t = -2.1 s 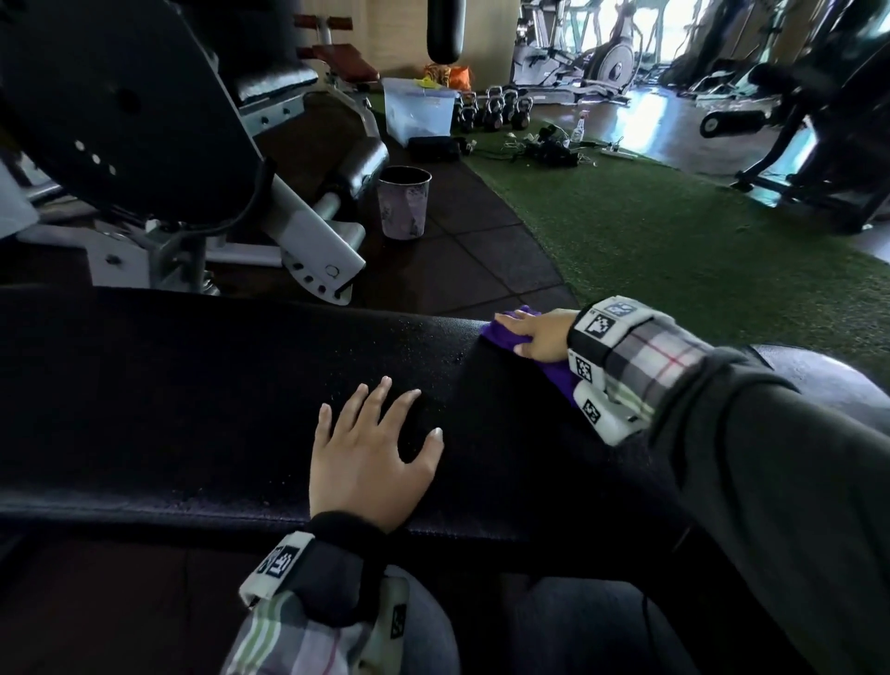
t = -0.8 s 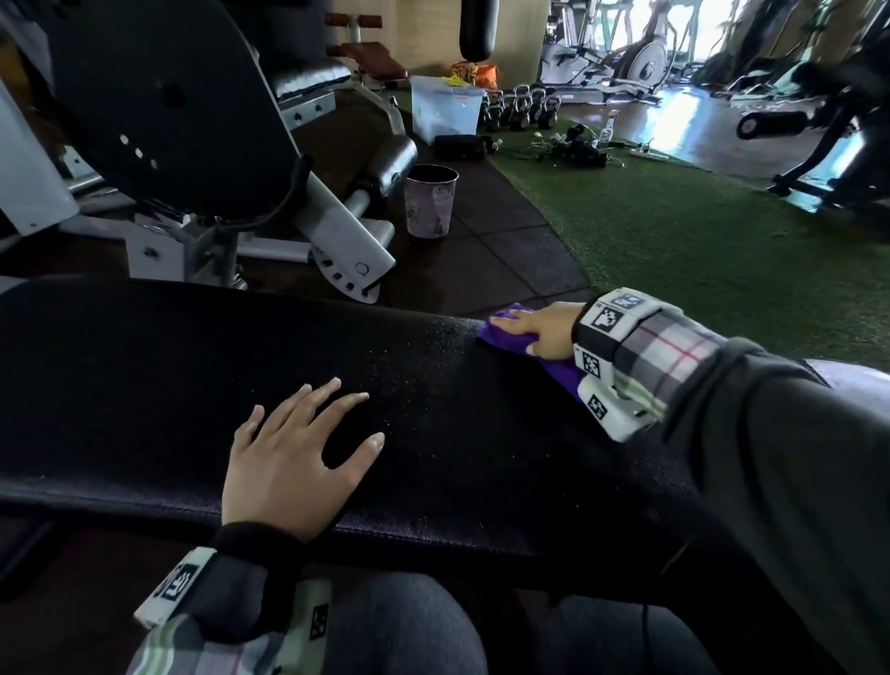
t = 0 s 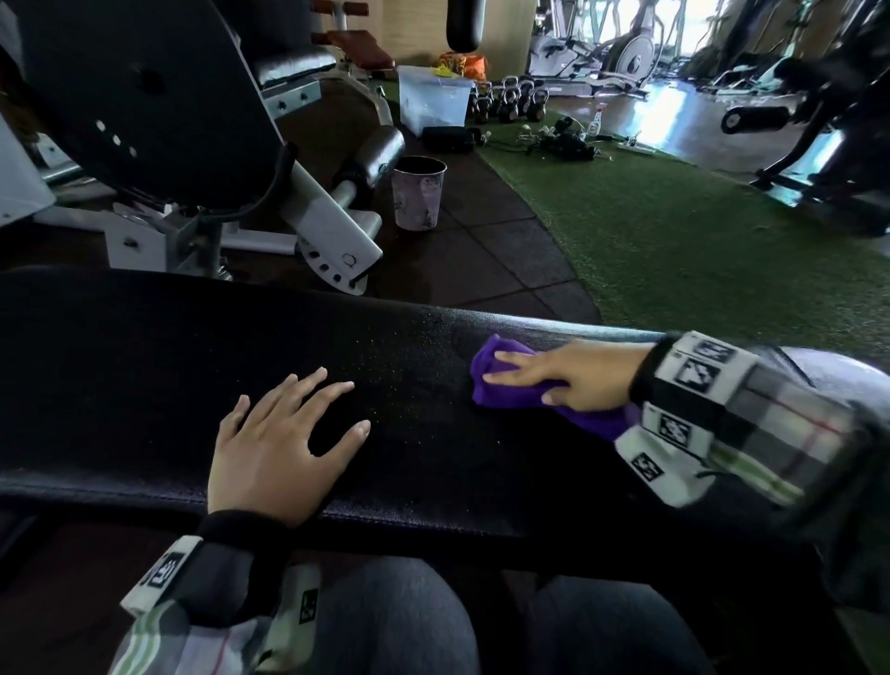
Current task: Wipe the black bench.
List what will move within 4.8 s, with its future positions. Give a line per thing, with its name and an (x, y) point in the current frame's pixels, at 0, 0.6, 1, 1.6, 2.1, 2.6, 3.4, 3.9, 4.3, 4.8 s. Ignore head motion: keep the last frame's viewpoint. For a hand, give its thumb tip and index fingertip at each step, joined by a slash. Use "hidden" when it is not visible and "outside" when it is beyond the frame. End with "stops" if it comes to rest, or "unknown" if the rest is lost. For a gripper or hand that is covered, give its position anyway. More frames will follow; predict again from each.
purple cloth: (526, 383) (531, 380) (565, 364) (578, 395) (577, 442) (561, 434) (508, 450) (556, 463) (499, 469) (493, 418)
left hand: (363, 423)/(351, 380) (364, 424)/(350, 379) (364, 421)/(351, 379) (363, 422)/(349, 378) (362, 422)/(349, 379) (362, 423)/(348, 379) (362, 424)/(348, 380) (366, 420)/(350, 371) (368, 423)/(352, 373) (211, 420)/(236, 380)
right hand: (547, 397)/(482, 373) (556, 398)/(489, 369) (588, 374)/(533, 337) (609, 410)/(537, 383) (592, 472)/(538, 424) (543, 464)/(530, 417) (498, 484)/(481, 443) (562, 497)/(537, 453) (505, 513)/(477, 471) (487, 434)/(487, 399)

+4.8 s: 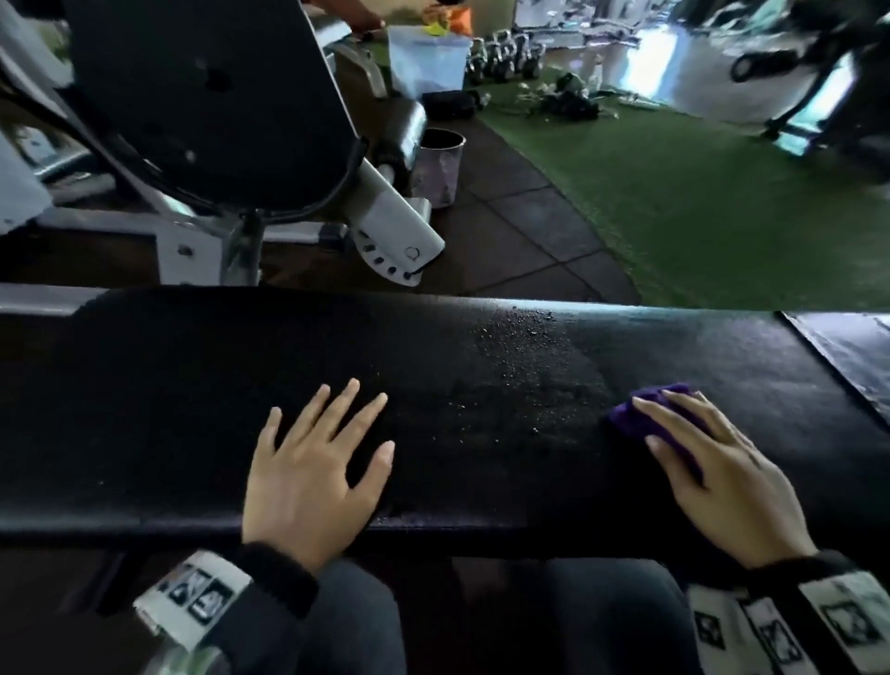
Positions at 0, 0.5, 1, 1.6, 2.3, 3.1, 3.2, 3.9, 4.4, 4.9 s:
purple cloth: (656, 422) (586, 457) (615, 428) (622, 464) (654, 442) (619, 412) (608, 420) (592, 400) (603, 401) (592, 405)
left hand: (387, 447)/(383, 400) (381, 454)/(377, 408) (225, 459)/(249, 428) (221, 465)/(243, 420) stops
right hand: (656, 439)/(643, 402) (594, 510)/(568, 462) (621, 470)/(599, 422) (637, 512)/(605, 464) (652, 476)/(628, 432) (599, 421)/(585, 371) (586, 418)/(573, 366) (579, 405)/(548, 351) (599, 414)/(555, 360) (592, 427)/(545, 373)

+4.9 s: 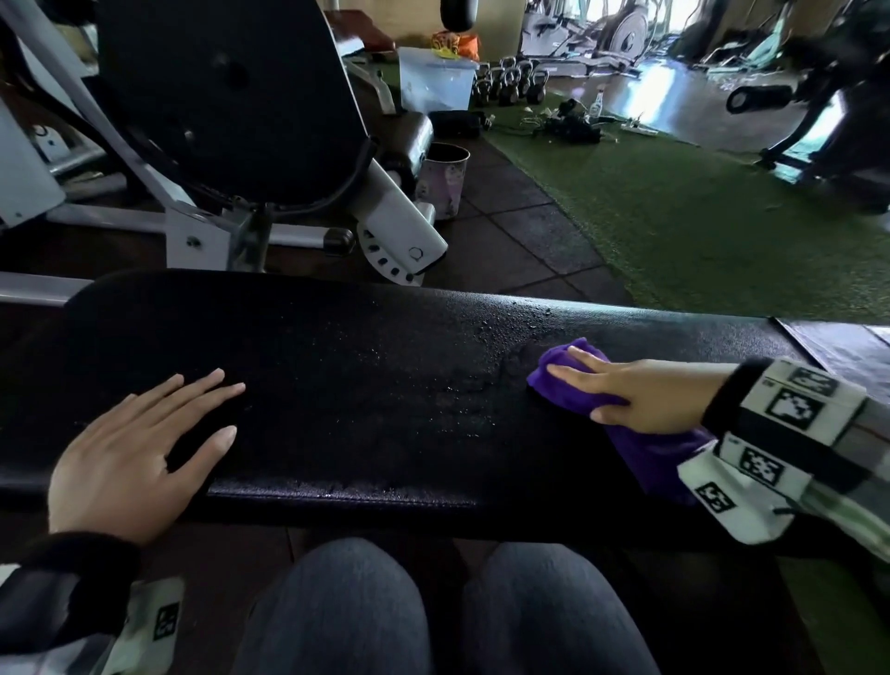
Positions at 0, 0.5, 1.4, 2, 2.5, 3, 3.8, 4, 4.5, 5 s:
purple cloth: (590, 394) (547, 328) (555, 321) (547, 305) (482, 326) (455, 309) (476, 349) (486, 313) (492, 338) (482, 364)
left hand: (224, 428)/(240, 389) (224, 427)/(239, 390) (246, 419)/(251, 396) (278, 392)/(257, 365) (275, 380)/(255, 347) (277, 394)/(257, 368) (275, 376)/(256, 354) (265, 341)/(255, 342) (267, 323)/(257, 336) (271, 338)/(257, 343)
right hand: (590, 415)/(544, 362) (540, 341)/(516, 294) (560, 358)/(544, 317) (534, 326)/(528, 294) (503, 380)/(458, 326) (467, 346)/(432, 306) (501, 411)/(446, 345) (493, 351)/(464, 302) (509, 385)/(468, 326) (500, 426)/(456, 351)

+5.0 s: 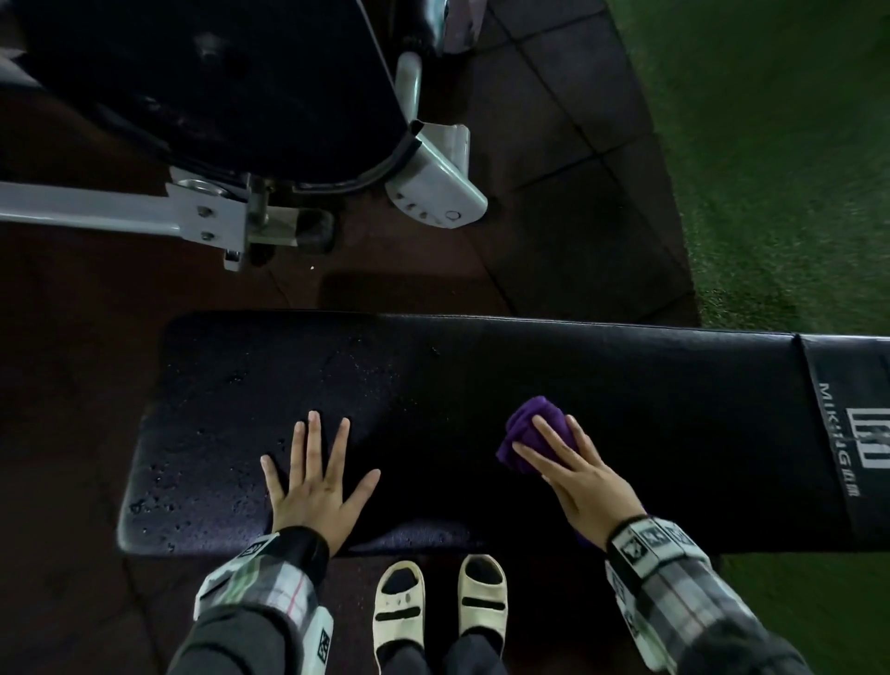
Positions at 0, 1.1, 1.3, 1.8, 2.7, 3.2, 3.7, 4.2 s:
purple cloth: (537, 437) (525, 448) (542, 497) (481, 477) (508, 497) (512, 340) (475, 360) (452, 344)
left hand: (377, 467)/(344, 418) (372, 490)/(342, 428) (372, 489)/(340, 428) (334, 470)/(298, 421) stops
right hand: (547, 485)/(519, 439) (529, 495)/(497, 451) (555, 556)/(522, 507) (489, 525)/(454, 488) (520, 547)/(489, 502) (504, 358)/(493, 319) (489, 390)/(458, 359) (466, 379)/(430, 342)

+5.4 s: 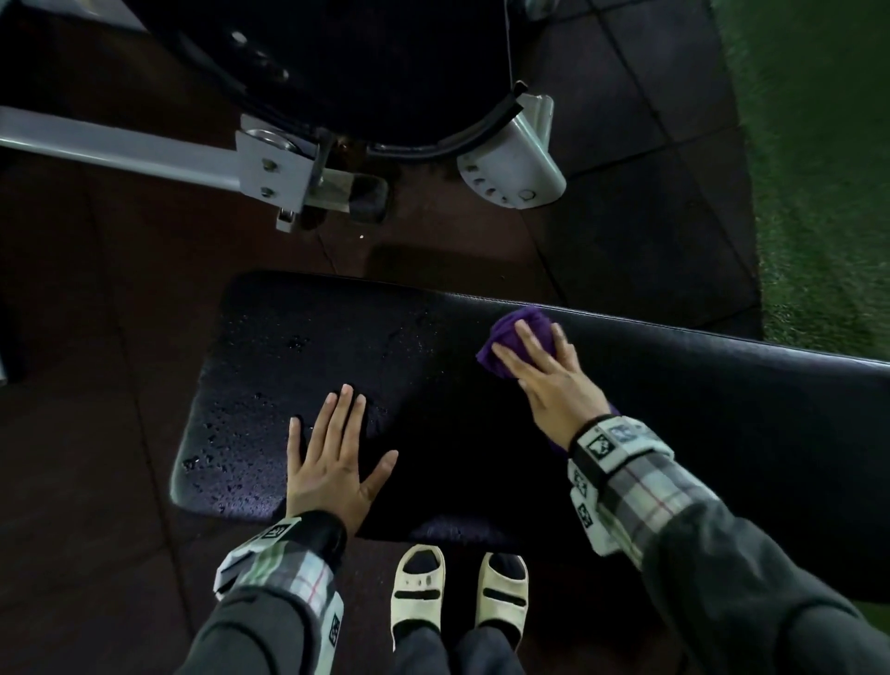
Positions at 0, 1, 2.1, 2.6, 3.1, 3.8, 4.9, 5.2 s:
purple cloth: (519, 347) (549, 402) (512, 433) (541, 413) (562, 441) (549, 496) (532, 378) (530, 337)
left hand: (391, 446)/(355, 398) (391, 446)/(355, 398) (391, 446)/(354, 395) (391, 448)/(355, 397) (391, 448)/(355, 397) (391, 448)/(357, 398) (379, 435)/(343, 379) (331, 390)/(300, 343)
right hand: (530, 388)/(496, 344) (565, 451)/(525, 408) (525, 483)/(480, 445) (543, 456)/(512, 412) (576, 494)/(534, 448) (579, 544)/(516, 514) (530, 406)/(510, 362) (520, 356)/(511, 310)

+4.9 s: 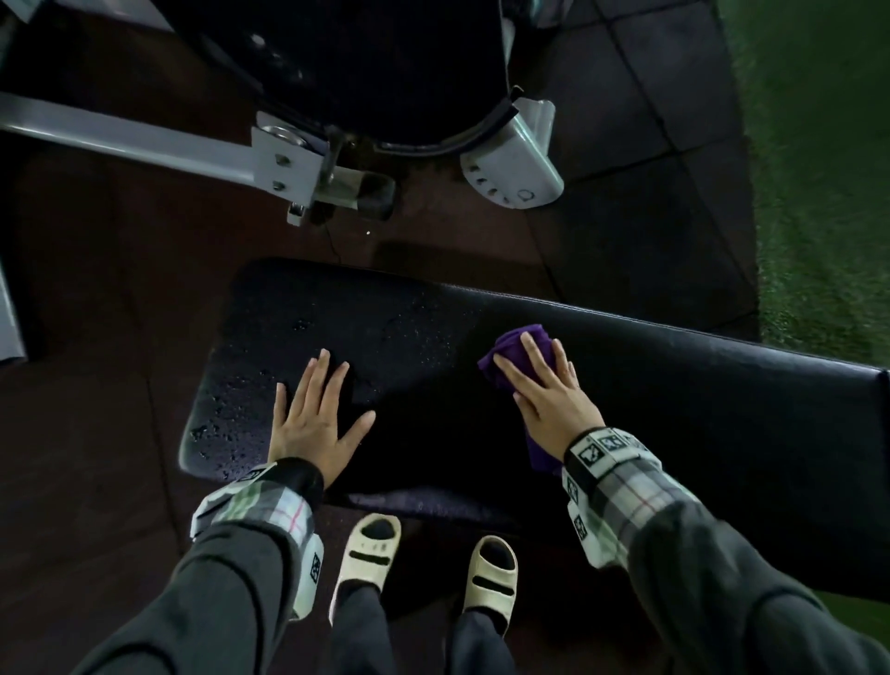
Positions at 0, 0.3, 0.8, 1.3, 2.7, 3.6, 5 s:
purple cloth: (520, 366) (520, 327) (446, 320) (466, 299) (429, 334) (455, 381) (441, 424)
left hand: (374, 413)/(343, 360) (331, 370)/(303, 326) (319, 369)/(295, 328) (317, 370)/(295, 327) (319, 373)/(295, 327) (319, 374)/(295, 323) (312, 392)/(293, 343)
right hand: (518, 392)/(500, 350) (511, 345)/(504, 302) (455, 370)/(425, 321) (468, 336)/(445, 287) (439, 383)/(404, 339) (470, 441)/(427, 388) (452, 477)/(408, 433)

